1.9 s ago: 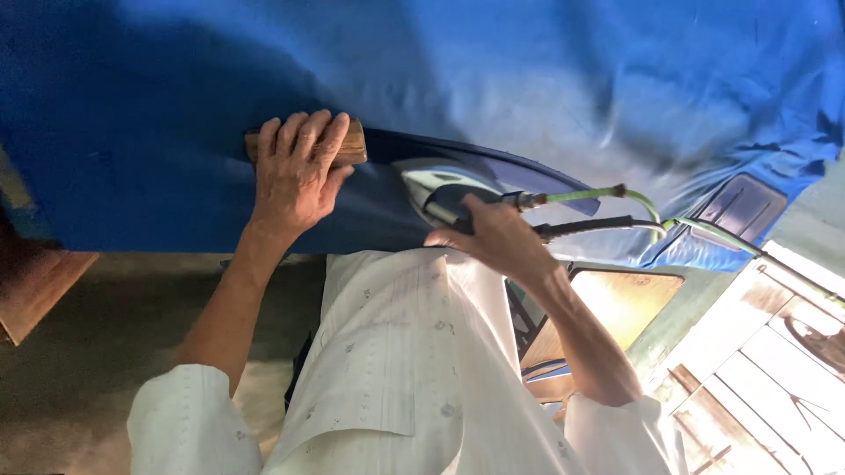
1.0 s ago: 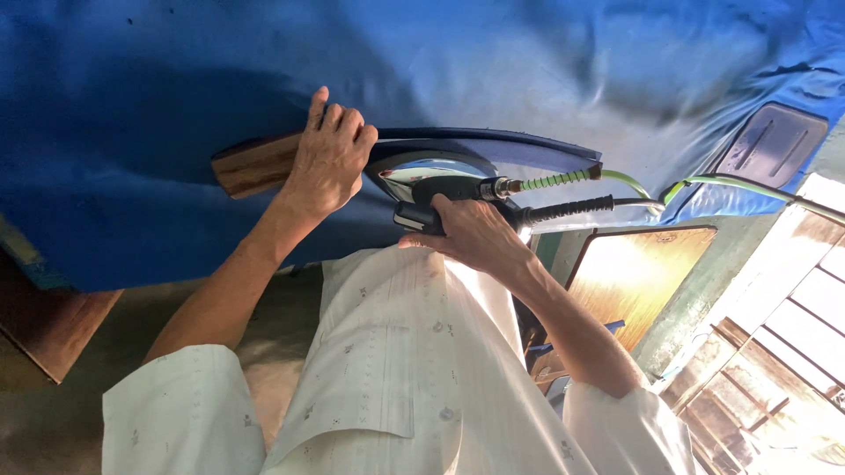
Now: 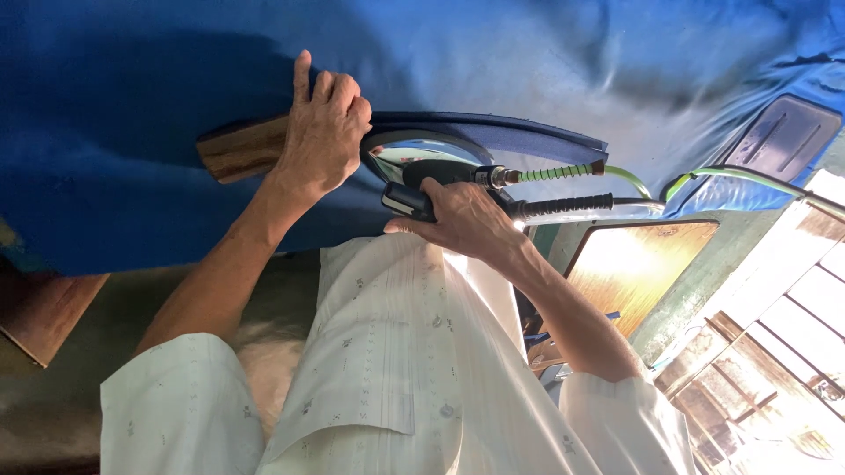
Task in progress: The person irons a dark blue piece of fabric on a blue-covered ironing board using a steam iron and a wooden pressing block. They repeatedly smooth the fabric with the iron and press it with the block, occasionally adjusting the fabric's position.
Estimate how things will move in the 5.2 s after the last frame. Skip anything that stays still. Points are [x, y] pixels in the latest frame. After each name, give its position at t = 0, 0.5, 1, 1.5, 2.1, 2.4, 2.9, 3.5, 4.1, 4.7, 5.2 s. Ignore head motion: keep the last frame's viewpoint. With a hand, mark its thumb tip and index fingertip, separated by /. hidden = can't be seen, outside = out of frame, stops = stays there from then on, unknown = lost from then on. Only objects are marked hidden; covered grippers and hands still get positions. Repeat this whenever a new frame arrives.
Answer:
steam iron: [433, 173] [414, 155] [457, 146] [577, 205] [612, 194] [607, 193] [602, 183] [601, 149] [638, 152] [642, 154] [656, 154]
wooden pressing block: [252, 149] [265, 144] [338, 140] [360, 126] [360, 126] [360, 126] [360, 126] [393, 133] [520, 146] [450, 100] [543, 148]
dark blue fabric strip: [407, 124] [391, 119] [391, 119] [391, 119] [430, 124] [451, 124] [499, 138] stops
left hand: [357, 127]/[357, 115] [323, 166]/[289, 116] [376, 158]/[381, 118] [543, 165]/[546, 151] [609, 161]/[600, 145] [619, 166]/[592, 145] [609, 122]/[604, 121] [449, 155]/[466, 106] [565, 168]/[585, 134] [497, 116]/[492, 82] [579, 165]/[607, 139]
right hand: [391, 232]/[442, 212] [373, 217]/[425, 193] [433, 186]/[473, 179] [564, 247]/[584, 230] [613, 234]/[623, 221] [602, 233]/[626, 221] [601, 228]/[627, 211] [605, 180]/[614, 161] [653, 159]/[656, 173] [668, 167]/[650, 164] [678, 157]/[679, 176]

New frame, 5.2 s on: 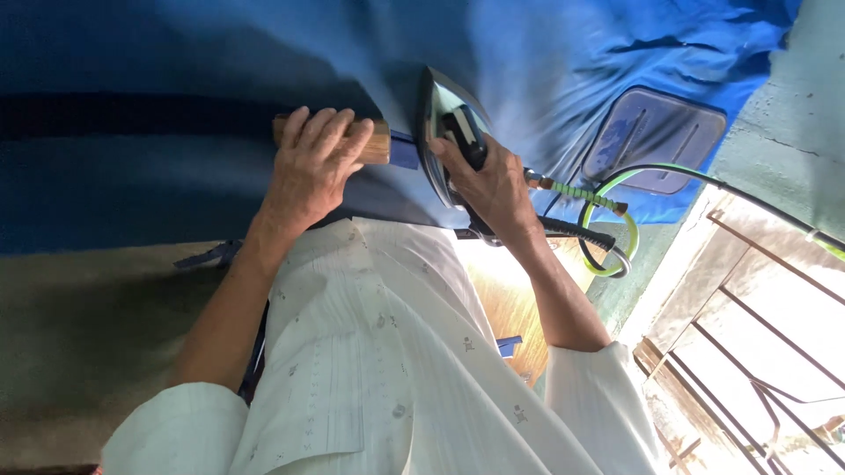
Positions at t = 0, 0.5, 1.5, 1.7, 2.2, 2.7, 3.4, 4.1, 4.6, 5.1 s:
steam iron: [462, 148] [566, 199] [592, 182] stops
wooden pressing block: [333, 139] [361, 138] [303, 6] stops
dark blue fabric strip: [198, 116] [198, 116] [198, 116] [159, 175] [195, 413] outside [537, 379] hidden hidden [506, 362]
left hand: [367, 158]/[379, 126] [386, 156]/[401, 130] [60, 93]/outside outside [62, 314]/outside [325, 395]/[302, 389] [397, 347]/[398, 339] outside outside outside
right hand: [433, 144]/[463, 170] [606, 165]/[588, 196] [482, 280]/[505, 246] [315, 312]/[337, 256] [238, 215]/[201, 226] [528, 367]/[523, 354] [462, 356]/[485, 358] [328, 307]/[328, 294] [253, 221]/[260, 204] unknown

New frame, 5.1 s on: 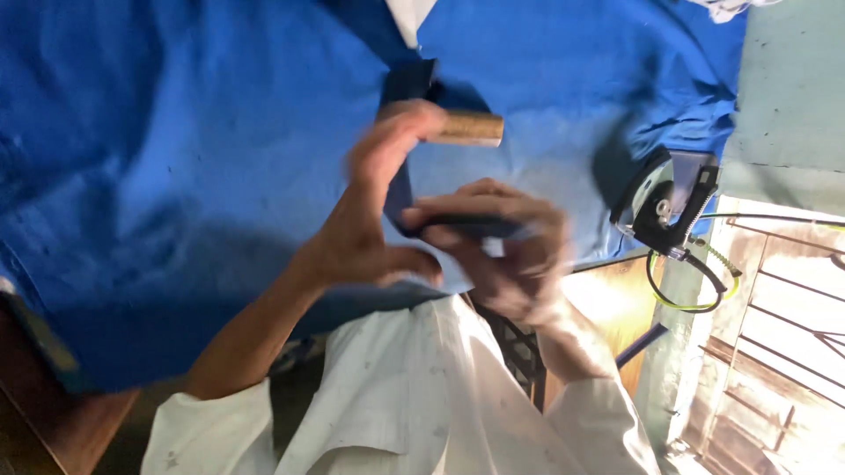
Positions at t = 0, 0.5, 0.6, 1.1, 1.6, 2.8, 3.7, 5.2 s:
steam iron: [663, 205] [663, 205] [663, 205] [663, 205] [663, 209] [545, 193] [500, 204] [457, 232]
dark blue fabric strip: [403, 185] [396, 247] [370, 242] [385, 238] [383, 241] [372, 239] [373, 239] [356, 234]
left hand: [444, 268]/[425, 157] [320, 265]/[310, 263] [312, 253]/[303, 244] [526, 218]/[515, 228] [518, 217]/[512, 229] [494, 229]/[511, 215] [337, 238]/[327, 237] [237, 210]/[235, 221]
right hand: [453, 243]/[425, 214] [516, 205]/[519, 215] [508, 213]/[512, 218] [684, 199]/[718, 196] [701, 175]/[680, 185] [538, 185]/[542, 183] [482, 230]/[503, 219] [439, 268]/[465, 252]

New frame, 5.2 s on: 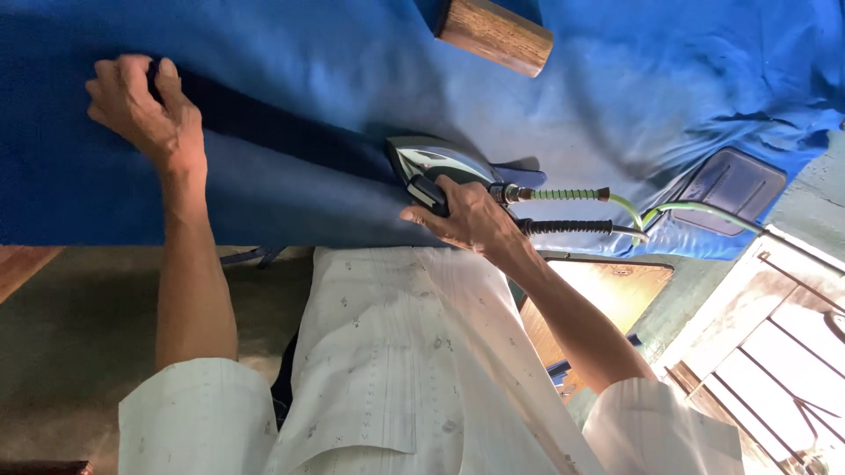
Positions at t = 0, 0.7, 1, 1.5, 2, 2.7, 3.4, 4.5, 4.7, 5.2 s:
steam iron: [446, 178] [410, 166] [381, 164] [363, 140] [352, 173] [372, 208] [284, 121] [504, 188] [502, 183] [484, 205]
dark blue fabric strip: [323, 144] [310, 139] [299, 137] [293, 133] [291, 137] [324, 149] [226, 110] [329, 147] [328, 149] [314, 139]
left hand: [165, 63]/[158, 77] [156, 56]/[160, 71] [156, 55]/[162, 70] [158, 57]/[159, 67] [166, 66]/[163, 70] [154, 61]/[160, 74] [172, 59]/[162, 69] [172, 62]/[145, 74] [184, 65]/[156, 65] [173, 57]/[156, 56]
right hand: [407, 217]/[448, 206] [370, 202]/[410, 192] [367, 198]/[345, 195] [300, 177]/[345, 166] [286, 212]/[334, 199] [319, 251]/[361, 238] [215, 153]/[275, 146] [484, 192]/[486, 201] [477, 186]/[481, 189] [446, 243]/[472, 239]

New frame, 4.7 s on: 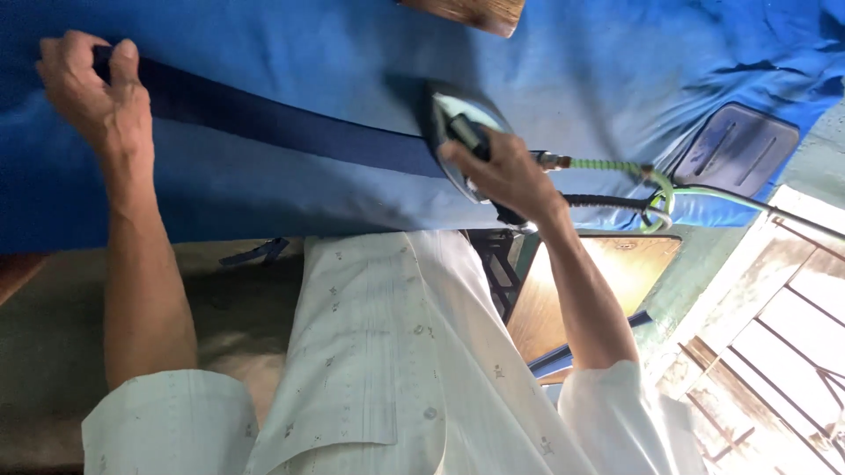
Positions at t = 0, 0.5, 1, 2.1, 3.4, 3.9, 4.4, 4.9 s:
steam iron: [475, 148] [461, 174] [478, 202] [535, 131] [513, 136] [500, 137] [483, 145] [480, 152]
dark blue fabric strip: [297, 129] [284, 122] hidden [339, 131] [340, 135] [358, 137] [353, 140] [339, 129]
right hand: [447, 152]/[456, 157] [421, 216]/[452, 212] [445, 249]/[466, 235] [501, 142]/[520, 147] [476, 144]/[520, 145] [470, 143]/[511, 139] [458, 157]/[498, 154] [462, 129]/[491, 147]

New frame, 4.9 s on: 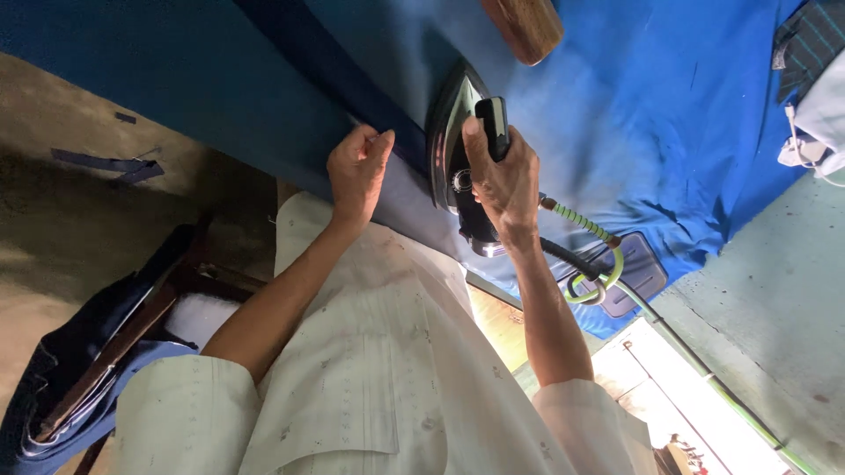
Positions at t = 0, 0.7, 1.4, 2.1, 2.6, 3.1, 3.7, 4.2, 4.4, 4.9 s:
steam iron: [469, 156] [482, 161] [450, 149] [432, 140] [407, 135] [413, 112] [409, 119] [406, 115] [385, 110] [388, 122]
dark blue fabric strip: [323, 59] [331, 66] [325, 68] [313, 49] [287, 22] [273, 8] outside outside outside outside
left hand: [390, 136]/[386, 143] [418, 146]/[403, 169] [389, 140]/[369, 129] [363, 112]/[359, 124] [342, 77]/[329, 97] [334, 78]/[326, 95] [333, 76]/[323, 95] [326, 79]/[317, 85] [315, 71]/[299, 66] [290, 37]/[288, 52]
right hand: [469, 120]/[478, 159] [487, 123]/[498, 160] [420, 142]/[454, 169] [431, 113]/[446, 155] [375, 144]/[420, 153] [424, 72]/[431, 128] [371, 127]/[416, 144] [360, 132]/[407, 142] [342, 136]/[393, 146] [344, 136]/[390, 149]

